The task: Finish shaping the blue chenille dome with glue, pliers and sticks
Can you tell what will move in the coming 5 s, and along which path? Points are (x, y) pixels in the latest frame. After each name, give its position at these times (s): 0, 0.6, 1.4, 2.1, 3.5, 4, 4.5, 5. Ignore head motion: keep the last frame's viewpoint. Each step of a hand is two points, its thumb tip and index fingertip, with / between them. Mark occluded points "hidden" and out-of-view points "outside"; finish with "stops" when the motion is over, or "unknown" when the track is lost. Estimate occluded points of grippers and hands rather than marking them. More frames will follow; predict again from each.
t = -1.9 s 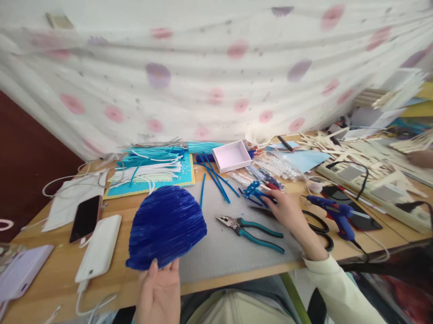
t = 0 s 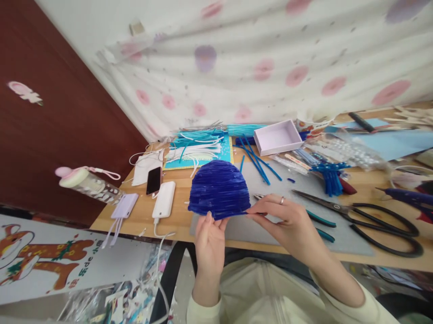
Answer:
dark blue chenille dome: (219, 189) (218, 190) (214, 189) (214, 187) (215, 186) (214, 187) (212, 178) (216, 180)
teal-handled pliers: (298, 216) (298, 216) (298, 216) (298, 216) (298, 216) (298, 216) (284, 208) (281, 212)
dark blue chenille stick: (244, 213) (242, 213) (234, 214) (238, 210) (239, 212) (234, 208) (238, 187) (246, 182)
left hand: (210, 212)/(212, 210) (216, 211)/(216, 207) (212, 209)/(212, 209) (211, 206)/(211, 205) (217, 207)/(209, 201) (221, 207)/(208, 200) (216, 191)/(207, 190) (225, 185)/(214, 187)
right hand: (248, 212)/(247, 217) (251, 210)/(247, 216) (247, 204)/(249, 212) (230, 207)/(232, 210) (234, 209)/(246, 211) (240, 202)/(249, 203) (288, 218)/(291, 217) unknown

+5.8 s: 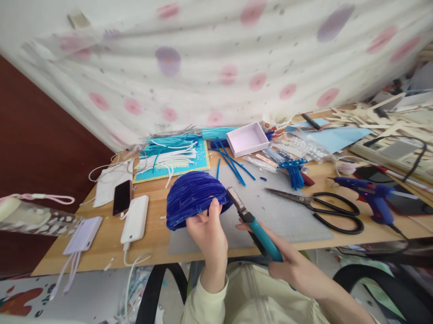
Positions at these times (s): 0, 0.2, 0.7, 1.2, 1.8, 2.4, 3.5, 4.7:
dark blue chenille dome: (196, 197) (191, 199) (192, 201) (183, 205) (181, 207) (178, 211) (173, 213) (208, 181)
teal-handled pliers: (252, 224) (255, 228) (249, 216) (249, 216) (248, 217) (247, 217) (250, 212) (269, 198)
dark blue chenille stick: (227, 191) (228, 191) (245, 190) (247, 191) (247, 191) (246, 190) (258, 188) (258, 188)
left hand: (214, 197)/(206, 201) (209, 197)/(200, 201) (222, 202)/(208, 201) (222, 203)/(214, 202) (221, 204)/(214, 204) (221, 205)/(219, 210) (210, 208)/(213, 210) (206, 167)/(214, 178)
right hand: (277, 275)/(240, 232) (284, 281)/(244, 234) (274, 269)/(237, 223) (274, 266)/(239, 226) (268, 264)/(240, 233) (242, 241)/(246, 222) (243, 227)/(253, 230) (259, 212)/(264, 216)

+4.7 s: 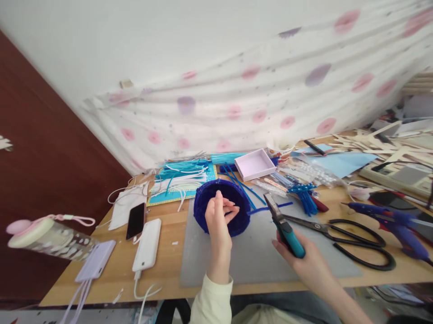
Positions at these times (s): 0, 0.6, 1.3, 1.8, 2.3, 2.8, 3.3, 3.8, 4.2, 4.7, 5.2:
teal-handled pliers: (281, 224) (287, 224) (279, 236) (281, 244) (290, 261) (289, 259) (283, 253) (280, 256) (278, 250) (277, 254) (277, 253)
dark blue chenille stick: (269, 208) (269, 208) (269, 208) (276, 227) (286, 245) (284, 241) (280, 230) (271, 230) (263, 234) hidden hidden
left hand: (219, 192)/(226, 203) (224, 213)/(231, 215) (262, 231)/(259, 220) (259, 232)/(264, 234) (274, 253)/(276, 267) (273, 251)/(273, 257) (269, 238)/(272, 250) (268, 241)/(270, 252) (265, 234)/(265, 244) (264, 240)/(263, 249) (267, 239)/(266, 250)
right hand: (273, 239)/(278, 244) (275, 240)/(278, 245) (270, 248)/(280, 259) (277, 254)/(283, 259) (293, 274)/(290, 270) (283, 270)/(282, 268) (271, 268)/(271, 271) (273, 275)/(267, 267) (275, 273)/(266, 266) (275, 281)/(272, 276) (270, 270)/(272, 274)

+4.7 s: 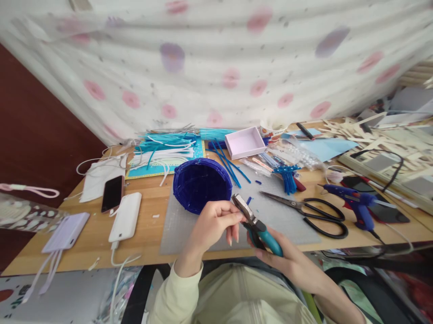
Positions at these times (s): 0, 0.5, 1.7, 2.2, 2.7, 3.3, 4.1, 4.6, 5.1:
dark blue chenille dome: (202, 185) (202, 185) (202, 185) (207, 184) (212, 187) (216, 191) (215, 193) stops
teal-handled pliers: (256, 227) (256, 226) (272, 207) (264, 197) (259, 193) (248, 203) stops
left hand: (247, 216)/(245, 223) (251, 214)/(247, 225) (240, 205)/(241, 211) (198, 187)/(206, 194) (190, 174)/(199, 181) (196, 193)/(207, 195) (197, 198)/(208, 201) (195, 199)/(206, 202) (192, 201)/(203, 205)
right hand: (251, 250)/(249, 245) (248, 241)/(249, 243) (268, 212)/(255, 211) (264, 201)/(250, 193) (258, 197)/(248, 191) (243, 208)/(247, 193) (234, 178)/(234, 188) (233, 187)/(229, 179) (249, 164)/(246, 178)

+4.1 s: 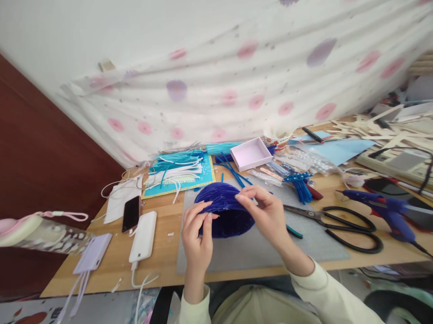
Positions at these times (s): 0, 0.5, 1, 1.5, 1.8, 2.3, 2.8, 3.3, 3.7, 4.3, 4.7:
dark blue chenille dome: (224, 210) (223, 209) (222, 211) (216, 214) (211, 221) (217, 222) (219, 223) (219, 225) (221, 226) stops
blue hot glue gun: (384, 206) (384, 206) (384, 206) (384, 206) (384, 206) (360, 220) (330, 238) (290, 262) (294, 262) (299, 261) (309, 255)
dark blue chenille stick: hidden hidden hidden hidden hidden (191, 227) (197, 231) (208, 238) (215, 239) (217, 240) (213, 239)
left hand: (208, 215)/(218, 217) (205, 216)/(216, 218) (202, 218)/(213, 221) (187, 242)/(201, 244) (175, 244)/(191, 248) (192, 230)/(202, 231) (197, 235)/(209, 235) (208, 241)/(219, 234) (215, 241)/(225, 234) stops
right hand: (240, 194)/(241, 204) (240, 203)/(235, 195) (254, 179)/(253, 192) (248, 222)/(248, 184) (241, 233)/(217, 209) unknown

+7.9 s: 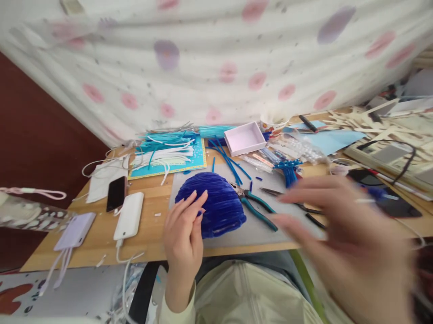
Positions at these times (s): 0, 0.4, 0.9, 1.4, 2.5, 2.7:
dark blue chenille stick: (200, 213) (205, 214) (245, 200) (236, 218) (229, 211) (229, 211)
left hand: (197, 216)/(207, 203) (205, 216)/(216, 207) (197, 220)/(208, 208) (194, 214)/(204, 207) (202, 216)/(201, 205) (203, 217)/(200, 205)
right hand: (252, 217)/(258, 213) (207, 210)/(209, 219) (250, 203)/(252, 210) (242, 211)/(242, 218) (235, 208)/(239, 215) (236, 207)/(239, 215)

